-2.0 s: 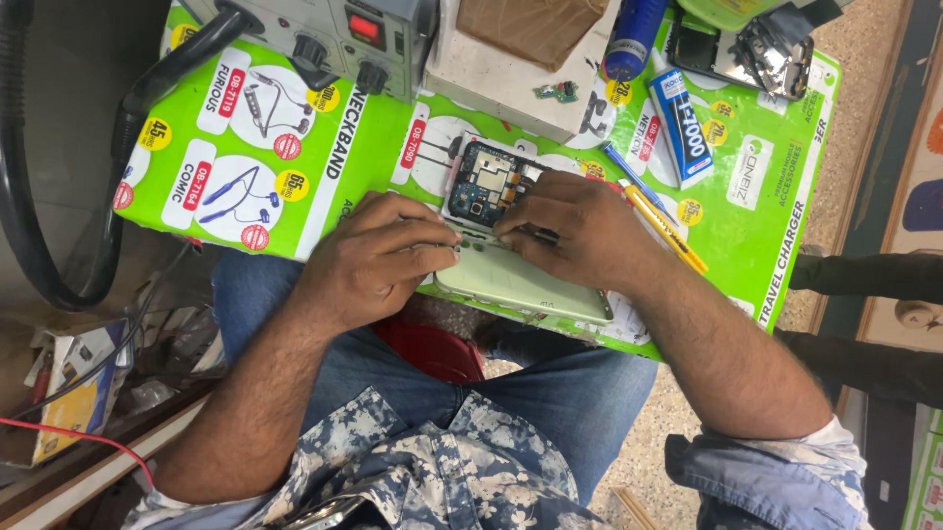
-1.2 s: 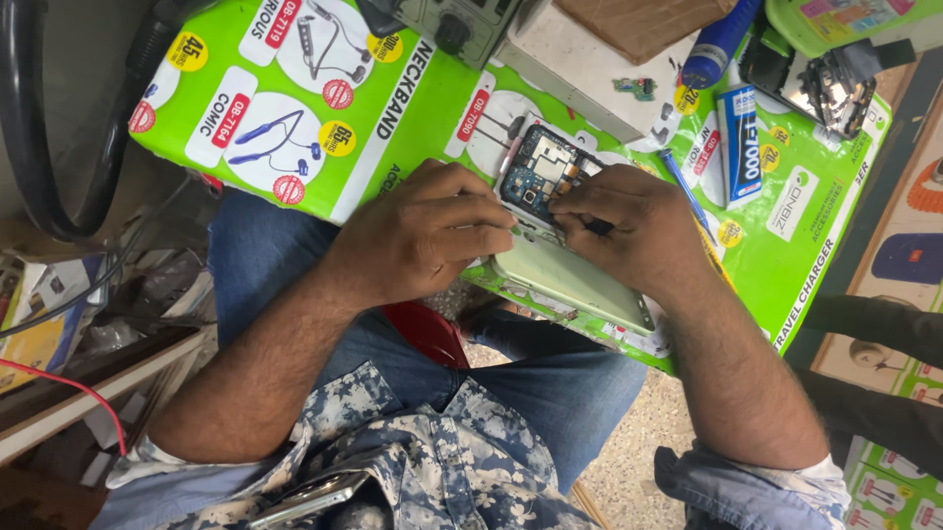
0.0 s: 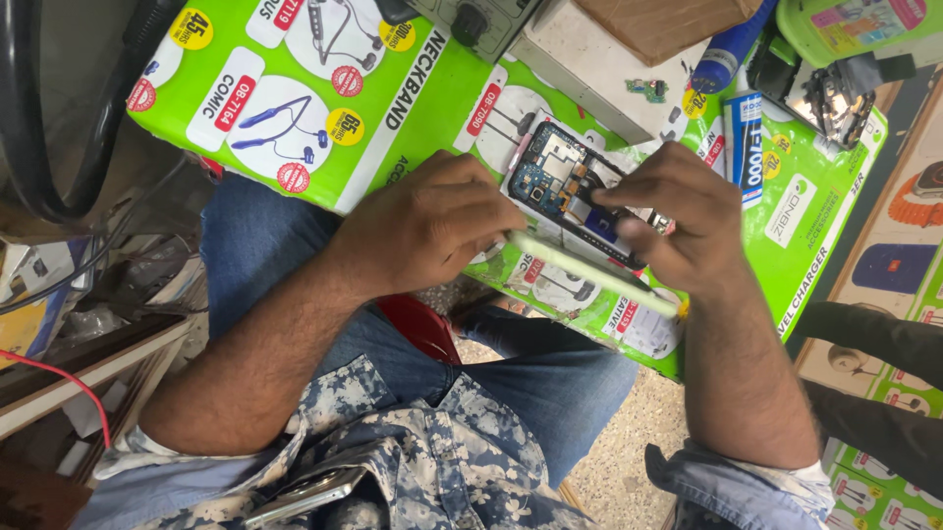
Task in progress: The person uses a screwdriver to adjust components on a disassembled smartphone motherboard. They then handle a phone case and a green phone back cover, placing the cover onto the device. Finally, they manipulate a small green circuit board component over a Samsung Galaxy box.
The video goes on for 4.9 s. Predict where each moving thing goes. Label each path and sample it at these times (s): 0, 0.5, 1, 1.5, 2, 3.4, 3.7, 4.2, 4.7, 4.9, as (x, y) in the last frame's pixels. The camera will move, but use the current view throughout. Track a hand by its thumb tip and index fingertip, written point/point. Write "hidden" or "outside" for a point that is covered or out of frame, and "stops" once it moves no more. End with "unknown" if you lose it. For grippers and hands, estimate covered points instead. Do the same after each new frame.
light green phone back cover: (592, 274) (579, 200) (567, 203) stops
left hand: (497, 241)/(513, 223) (517, 184)/(511, 108) (548, 249)/(511, 192) (547, 239)/(507, 175) (550, 243)/(507, 172) (548, 244)/(509, 175) (548, 243)/(507, 174) (546, 244)/(507, 175) (546, 252)/(501, 180) (516, 262)/(463, 183)
right hand: (613, 228)/(603, 200) (582, 275)/(604, 177) (577, 265)/(583, 188) (572, 268)/(581, 192) (572, 267)/(582, 193) (571, 268)/(582, 191) (569, 269)/(581, 190) (570, 269)/(580, 191) (574, 274)/(584, 191) (577, 277)/(585, 185)

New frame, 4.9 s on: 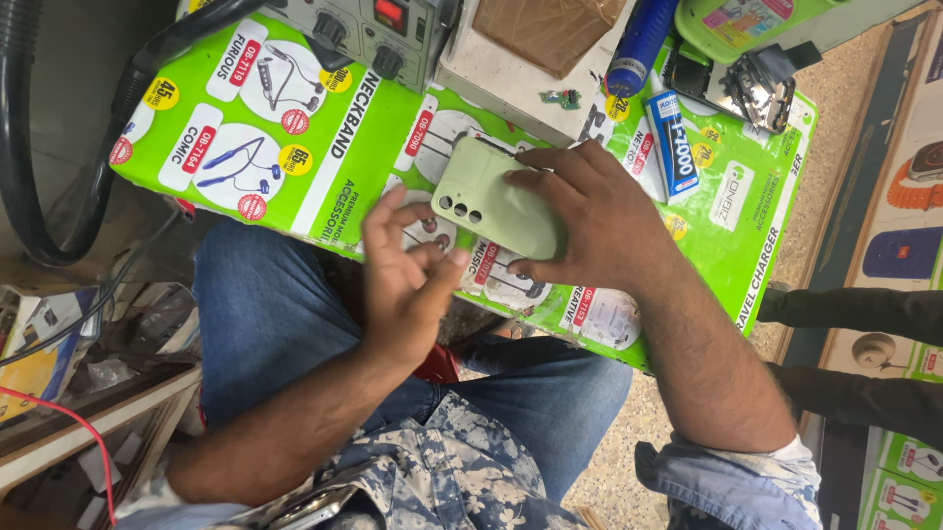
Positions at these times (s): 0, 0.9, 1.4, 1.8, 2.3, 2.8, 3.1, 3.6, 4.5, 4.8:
light green phone back cover: (504, 202) (512, 208) (546, 194) (626, 165) (663, 146) (711, 146) (749, 146) (650, 174) (603, 188) (597, 195)
disassembled Samsung Galaxy phone: hidden hidden (534, 226) (617, 180) (646, 157) (649, 163) (672, 167) (611, 209) (575, 233) (567, 232)
white and red screen packet: hidden hidden (500, 223) (588, 181) (602, 168) (580, 213) (503, 239) (547, 235) (522, 253) (522, 253)
left hand: (461, 255)/(409, 190) (554, 173)/(531, 156) (525, 112)/(547, 99) (564, 142)/(573, 66) (563, 115)/(569, 73) (520, 145)/(512, 131) (504, 168)/(493, 160) (488, 174)/(521, 186) (514, 243)/(603, 135) (493, 242)/(563, 144)
right hand: (524, 265)/(515, 180) (531, 256)/(548, 171) (557, 257)/(559, 165) (628, 212)/(593, 135) (656, 189)/(588, 124) (711, 191)/(616, 154) (750, 202)/(634, 150) (671, 209)/(598, 176) (601, 244)/(577, 202) (599, 237)/(588, 173)

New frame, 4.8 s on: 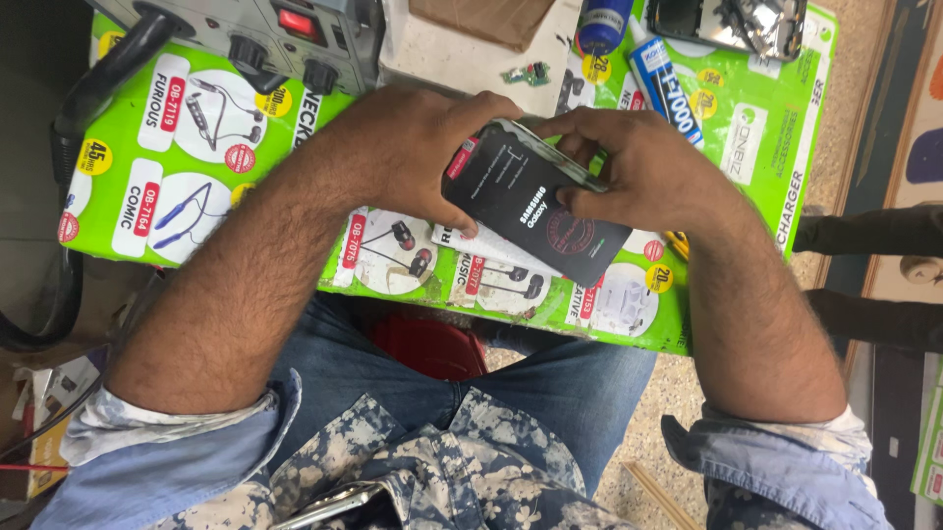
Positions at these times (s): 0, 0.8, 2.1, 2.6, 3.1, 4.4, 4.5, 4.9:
small green circuit board: (526, 74) (526, 74) (569, 103) (604, 111) (601, 124) stops
left hand: (461, 234)/(506, 114) (522, 172)/(512, 113) (573, 95)/(580, 56) (607, 107)/(599, 37) (603, 110)/(601, 41) (595, 110)/(590, 22) (596, 113)/(591, 24) (605, 121)/(592, 29)
right hand: (571, 204)/(543, 138) (566, 155)/(590, 113) (592, 113)/(607, 98) (621, 113)/(640, 106) (611, 123)/(627, 112) (584, 136)/(618, 122) (583, 138)/(615, 122) (597, 136)/(616, 130)

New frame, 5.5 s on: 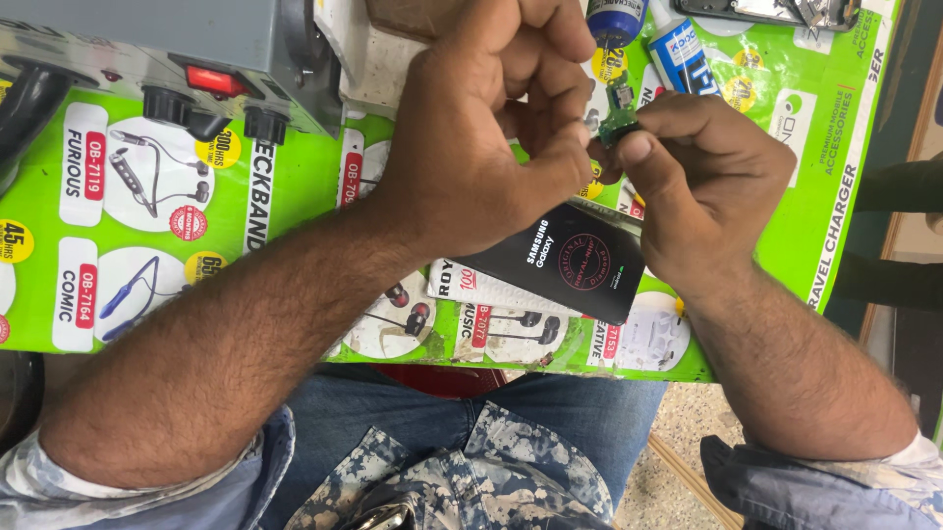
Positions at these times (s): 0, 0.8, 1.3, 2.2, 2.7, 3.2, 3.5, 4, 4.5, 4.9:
small green circuit board: (617, 112) (595, 110) (604, 124) (604, 126) (602, 130) (598, 134) (598, 125) (598, 118) (595, 122) (622, 114)
left hand: (579, 132)/(569, 58) (553, 95)/(560, 88) (554, 107)/(553, 104) (554, 103)/(550, 103) (558, 109)/(556, 104) (548, 110)/(558, 97) (550, 97)/(556, 94) (551, 100)/(570, 106) (565, 113)/(568, 108) (577, 115)/(580, 100)
right hand: (639, 140)/(633, 143) (616, 140)/(621, 132) (611, 129)/(645, 128) (615, 133)/(667, 100) (615, 141)/(662, 118) (607, 145)/(659, 121) (605, 137)/(656, 118) (596, 128)/(646, 114) (610, 139)/(639, 124) (625, 129)/(672, 104)

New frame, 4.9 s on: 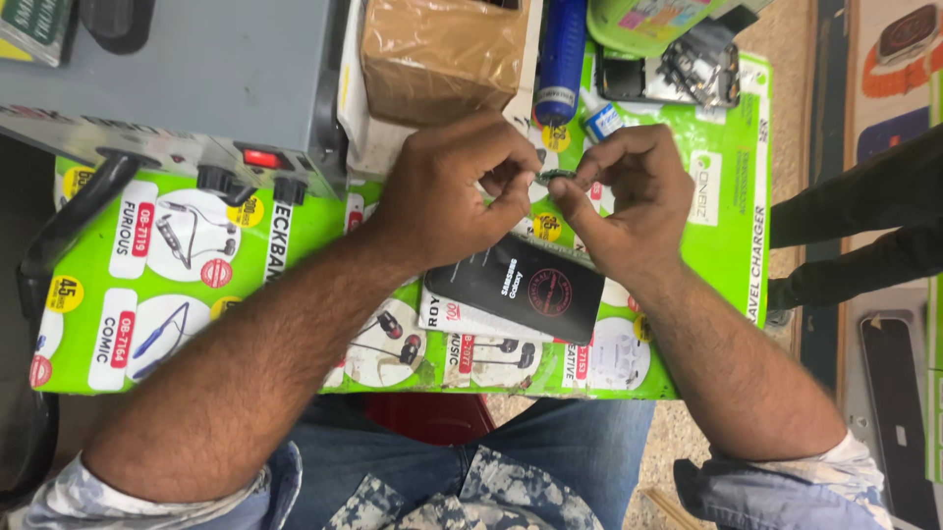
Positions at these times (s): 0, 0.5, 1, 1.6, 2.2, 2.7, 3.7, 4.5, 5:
small green circuit board: (554, 177) (560, 182) (562, 215) (551, 218) (569, 199) (572, 207) (575, 219) stops
left hand: (522, 179)/(521, 169) (510, 169)/(518, 154) (512, 150)/(513, 139) (531, 202)/(530, 186) (558, 194)/(560, 173) (562, 203)/(559, 186) (561, 212)/(559, 192) stops
right hand: (560, 187)/(589, 168) (571, 190)/(581, 176) (590, 213)/(588, 198) (576, 225)/(569, 207) (591, 213)/(587, 193) (600, 216)/(593, 200) (599, 228)/(594, 212) stops

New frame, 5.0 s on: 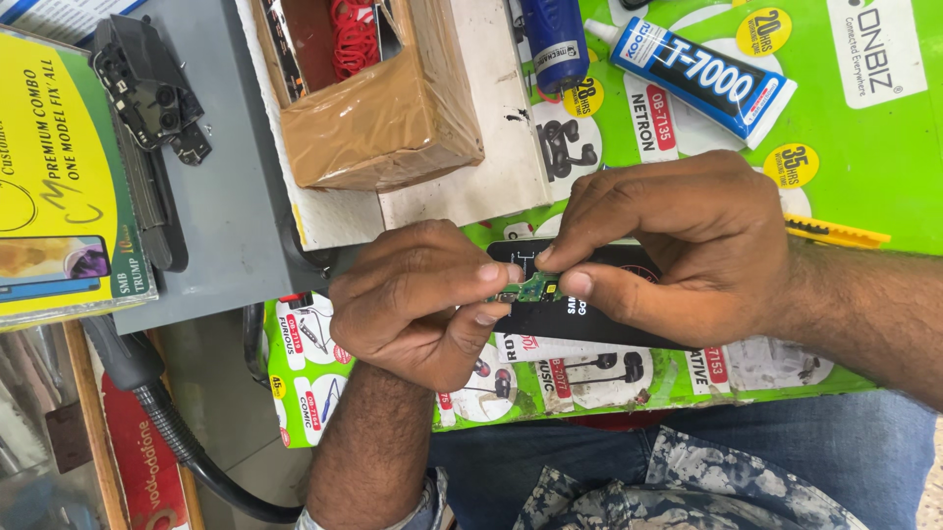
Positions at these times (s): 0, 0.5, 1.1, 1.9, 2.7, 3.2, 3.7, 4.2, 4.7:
left hand: (507, 288)/(491, 268) (505, 292)/(493, 267) (512, 296)/(492, 268) (507, 296)/(491, 269) (493, 270)/(483, 250) (489, 268)/(480, 248) (493, 268)/(482, 248) (498, 274)/(484, 248) (503, 279)/(484, 249)
right hand: (575, 281)/(564, 260) (574, 282)/(563, 262) (574, 277)/(554, 261) (571, 279)/(557, 262) (574, 270)/(559, 254) (578, 269)/(559, 253) (575, 268)/(557, 249) stops

